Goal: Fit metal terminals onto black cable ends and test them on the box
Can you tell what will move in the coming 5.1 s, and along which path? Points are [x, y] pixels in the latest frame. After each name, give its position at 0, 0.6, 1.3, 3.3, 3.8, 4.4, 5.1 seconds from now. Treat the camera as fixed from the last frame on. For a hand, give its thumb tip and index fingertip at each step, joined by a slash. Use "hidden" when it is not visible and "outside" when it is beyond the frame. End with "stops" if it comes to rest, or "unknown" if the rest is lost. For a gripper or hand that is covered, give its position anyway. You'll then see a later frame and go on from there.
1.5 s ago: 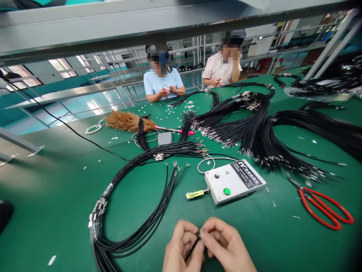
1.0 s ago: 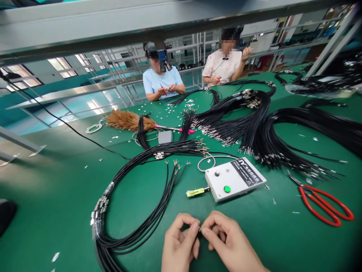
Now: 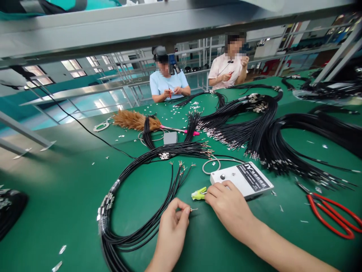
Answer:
black cable: [182, 212] [181, 197] [184, 196] stops
black cable: hidden [199, 259] [199, 259] [209, 239] [204, 238] [204, 237] [202, 236]
left hand: [193, 204]/[188, 214] [190, 193]/[185, 200] [192, 193]/[188, 200] [210, 239]/[216, 247] unknown
right hand: [208, 197]/[209, 202] [203, 190]/[206, 196] [233, 192]/[225, 185] [227, 229]/[221, 237] [223, 236]/[219, 243] [216, 234]/[215, 243] [208, 229]/[206, 236]

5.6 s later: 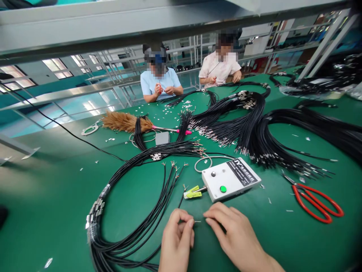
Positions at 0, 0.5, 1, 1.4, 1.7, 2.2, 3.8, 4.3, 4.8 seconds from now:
black cable: [184, 224] [174, 211] [174, 199] [175, 198] [175, 198] [177, 199] hidden hidden hidden
left hand: [194, 217]/[192, 224] [185, 205]/[181, 213] [182, 191]/[178, 199] [183, 192]/[178, 198] [183, 193]/[180, 198] [181, 195]/[179, 199] [189, 263]/[191, 269] unknown
right hand: [207, 220]/[201, 222] [197, 199]/[196, 196] [196, 189]/[199, 194] [196, 189]/[199, 195] [197, 193]/[196, 189] [231, 202]/[222, 201] [224, 240]/[219, 241] unknown

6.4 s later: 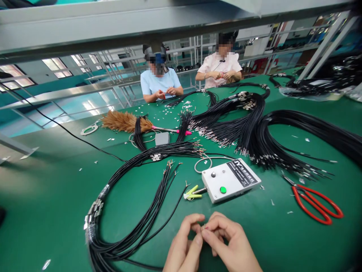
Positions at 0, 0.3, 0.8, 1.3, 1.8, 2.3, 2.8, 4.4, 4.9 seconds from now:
black cable: [196, 234] [198, 242] [200, 240] [189, 232] [175, 219] [168, 202] [174, 200] [170, 191] [170, 191]
left hand: [202, 233]/[203, 225] [208, 240]/[213, 227] [207, 236]/[204, 237] [196, 226]/[195, 234] [187, 210]/[183, 219] [180, 195]/[177, 203] [183, 193]/[180, 198] [188, 239]/[187, 242] [192, 240]/[191, 251]
right hand: [200, 230]/[204, 238] [202, 234]/[206, 242] [200, 235]/[200, 243] [206, 229]/[202, 238] [200, 212]/[199, 219] [196, 191]/[197, 197] [195, 193]/[196, 196] unknown

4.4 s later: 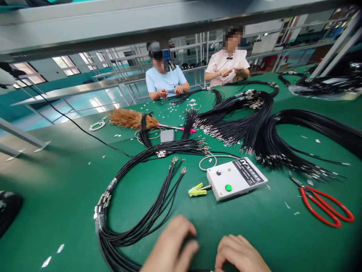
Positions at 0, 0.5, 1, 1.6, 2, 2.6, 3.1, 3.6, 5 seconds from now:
black cable: hidden [193, 237] [190, 235] [187, 230] [187, 230] [189, 231] [189, 228] [176, 201] [181, 195]
left hand: [193, 232]/[192, 234] [197, 233]/[196, 244] [194, 232]/[192, 243] [193, 224]/[192, 231] [194, 225]/[195, 228] [196, 227]/[197, 231] [195, 222]/[196, 234] [182, 196]/[181, 201] [185, 191]/[187, 197]

